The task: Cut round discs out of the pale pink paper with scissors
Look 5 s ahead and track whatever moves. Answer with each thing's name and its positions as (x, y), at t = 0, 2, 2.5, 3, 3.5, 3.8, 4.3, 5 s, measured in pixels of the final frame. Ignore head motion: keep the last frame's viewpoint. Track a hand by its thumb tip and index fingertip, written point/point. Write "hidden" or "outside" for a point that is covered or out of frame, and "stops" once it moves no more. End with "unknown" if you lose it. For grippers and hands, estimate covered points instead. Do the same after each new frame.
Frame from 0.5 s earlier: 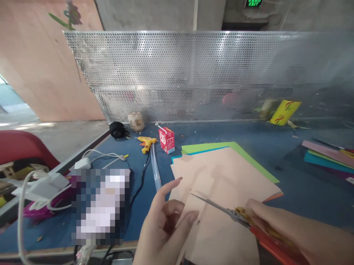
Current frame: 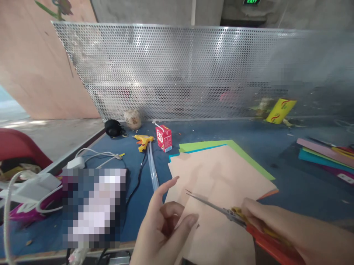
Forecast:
red and yellow scissors: (239, 219) hidden hidden hidden (245, 230) (244, 233) (244, 234) (231, 189)
pale pink paper strip: (188, 221) (194, 228) (192, 228) (191, 229) (192, 230) (192, 234) (193, 236) (193, 228)
left hand: (193, 206)/(175, 181) (199, 208)/(180, 181) (198, 209)/(179, 182) (197, 210)/(177, 182) (198, 212)/(178, 184) (200, 217)/(178, 185) (199, 219)/(180, 185) (200, 203)/(179, 179)

